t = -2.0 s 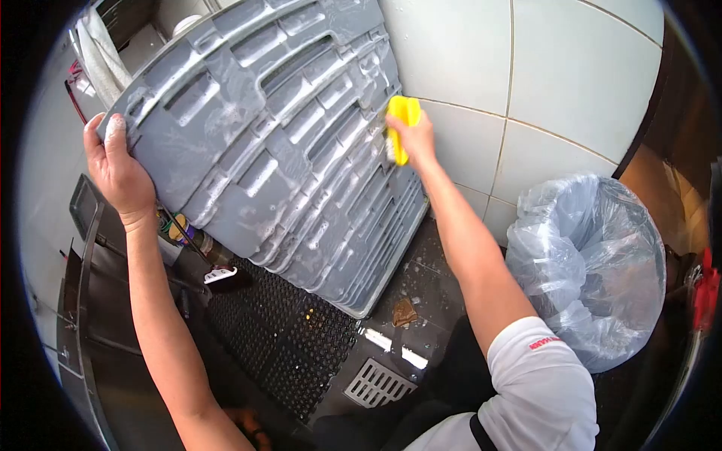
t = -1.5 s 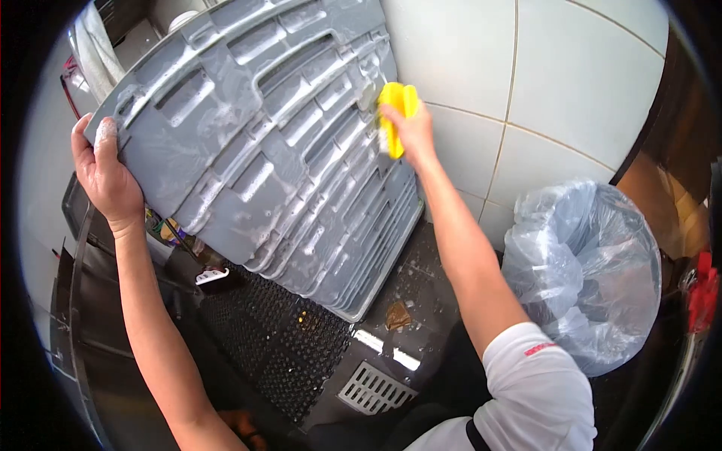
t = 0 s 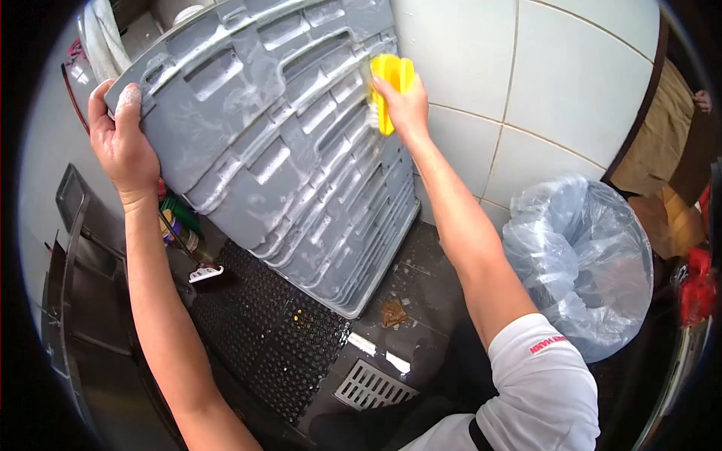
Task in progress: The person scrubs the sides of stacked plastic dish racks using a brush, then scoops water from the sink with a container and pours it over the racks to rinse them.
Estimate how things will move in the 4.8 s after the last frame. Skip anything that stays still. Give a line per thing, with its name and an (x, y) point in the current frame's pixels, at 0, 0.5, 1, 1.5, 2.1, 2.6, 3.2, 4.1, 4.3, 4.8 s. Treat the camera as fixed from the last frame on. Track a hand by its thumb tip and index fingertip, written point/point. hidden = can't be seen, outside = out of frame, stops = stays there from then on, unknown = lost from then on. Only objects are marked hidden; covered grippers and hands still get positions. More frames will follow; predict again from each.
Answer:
yellow scrub brush: (389, 90) (379, 146) (381, 137) (378, 265) (367, 153) (347, 186) (255, 215) (239, 245) (243, 229) (203, 191)
left hand: (129, 85)/(123, 76) (136, 87)/(129, 82) (135, 86)/(128, 81) (384, 299)/(340, 264) (353, 163)/(372, 133) (325, 200)/(357, 182) (240, 241)/(266, 212) (233, 266)/(215, 231) (231, 252)/(211, 217) (193, 226)/(168, 178)
right hand: (374, 83)/(395, 75) (366, 136)/(384, 133) (364, 127)/(388, 126) (363, 287)/(392, 255) (388, 316)/(406, 277) (394, 303)/(407, 270) (387, 306)/(397, 277) (383, 309)/(390, 285) (380, 309)/(387, 286) (379, 315)/(384, 293)

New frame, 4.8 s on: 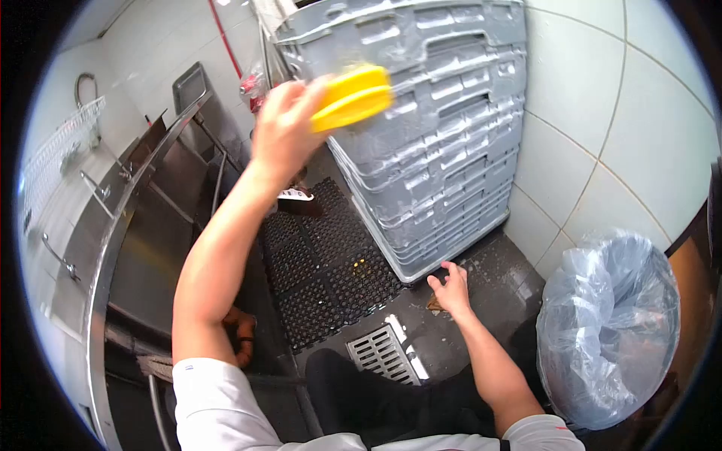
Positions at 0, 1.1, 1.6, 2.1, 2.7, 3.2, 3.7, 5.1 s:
yellow scrub brush: (350, 98) (339, 107) (346, 191) (306, 125) (296, 115) (297, 114) (305, 127) (308, 126)
left hand: (329, 120)/(331, 78) (357, 128)/(310, 107) (361, 202)/(320, 184) (320, 131)/(287, 119) (309, 130)/(279, 103) (312, 127)/(275, 100) (324, 141)/(278, 111) (325, 139)/(283, 122)
right hand: (430, 280)/(444, 264) (433, 280)/(445, 270) (431, 229)/(450, 214) outside/(342, 7) outside/(338, 2) (301, 1)/(337, 6) (300, 2)/(334, 4) (305, 4)/(335, 2)

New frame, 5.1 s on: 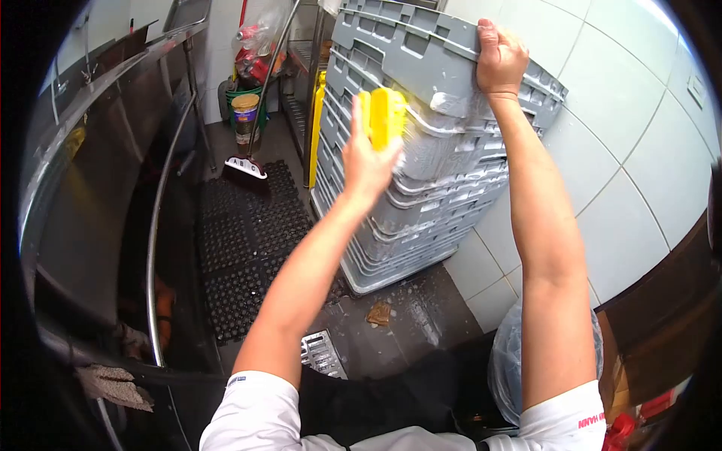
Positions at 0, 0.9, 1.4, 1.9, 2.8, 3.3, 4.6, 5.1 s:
yellow scrub brush: (382, 120) (401, 57) (425, 29) (427, 34) (434, 38) (392, 96) (371, 110) (374, 117)
left hand: (394, 141)/(354, 99) (420, 76)/(374, 26) (431, 60)/outside (434, 64)/(408, 0) (443, 68)/(413, 1) (402, 121)/(363, 67) (386, 134)/(357, 87) (388, 142)/(358, 94)

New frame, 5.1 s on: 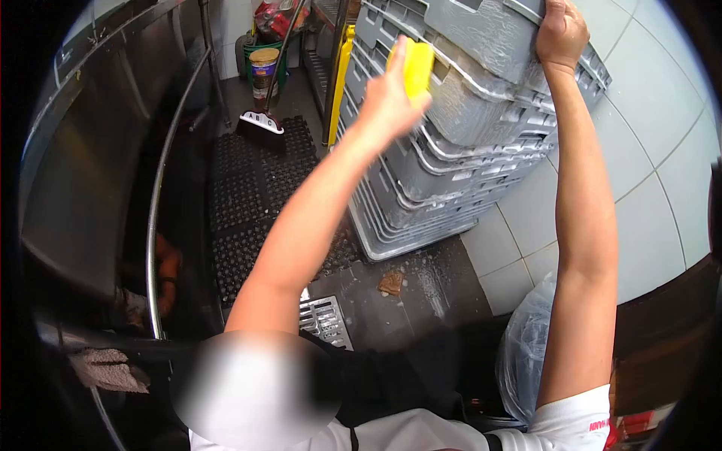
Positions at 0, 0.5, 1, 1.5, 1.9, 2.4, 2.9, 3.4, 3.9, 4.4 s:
yellow scrub brush: (414, 70) (427, 83) (404, 69) (417, 45) (411, 41) (396, 105) (397, 104) (401, 124) (378, 98) (400, 133)
left hand: (428, 99)/(397, 43) (435, 111)/(411, 44) (418, 83)/(382, 40) (435, 46)/(381, 20) (436, 48)/(378, 25) (412, 108)/(364, 82) (420, 110)/(372, 86) (421, 126)/(371, 100) (399, 104)/(357, 83) (413, 129)/(373, 105)
right hand: outside/(544, 7) outside/(550, 10) outside outside outside/(545, 7) outside/(547, 9) outside outside outside outside

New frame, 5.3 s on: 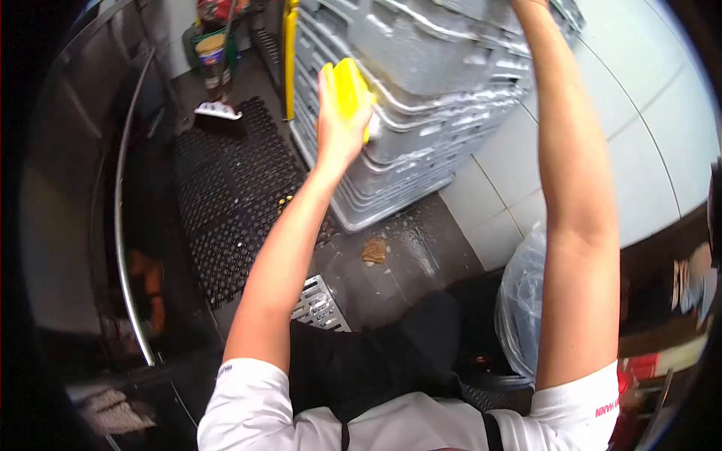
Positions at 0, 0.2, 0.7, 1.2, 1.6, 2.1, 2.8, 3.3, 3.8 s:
yellow scrub brush: (349, 97) (345, 99) (359, 144) (330, 97) (327, 96) (355, 146) (332, 138) (345, 159) (354, 178)
left hand: (363, 97)/(320, 64) (367, 112)/(324, 79) (368, 149)/(323, 112) (351, 117)/(310, 80) (352, 118)/(309, 81) (372, 156)/(320, 126) (351, 149)/(314, 122) (358, 158)/(316, 132) (363, 179)/(325, 156)

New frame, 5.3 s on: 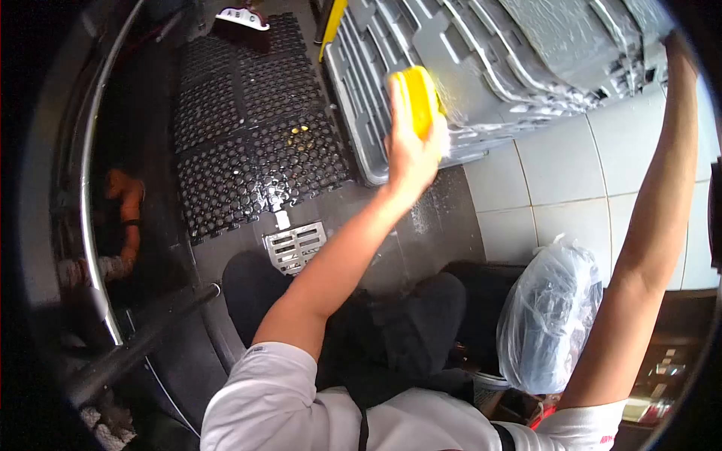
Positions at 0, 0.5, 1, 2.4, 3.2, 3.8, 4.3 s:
yellow scrub brush: (419, 106) (450, 83) (493, 54) (425, 183) (669, 298) hidden hidden

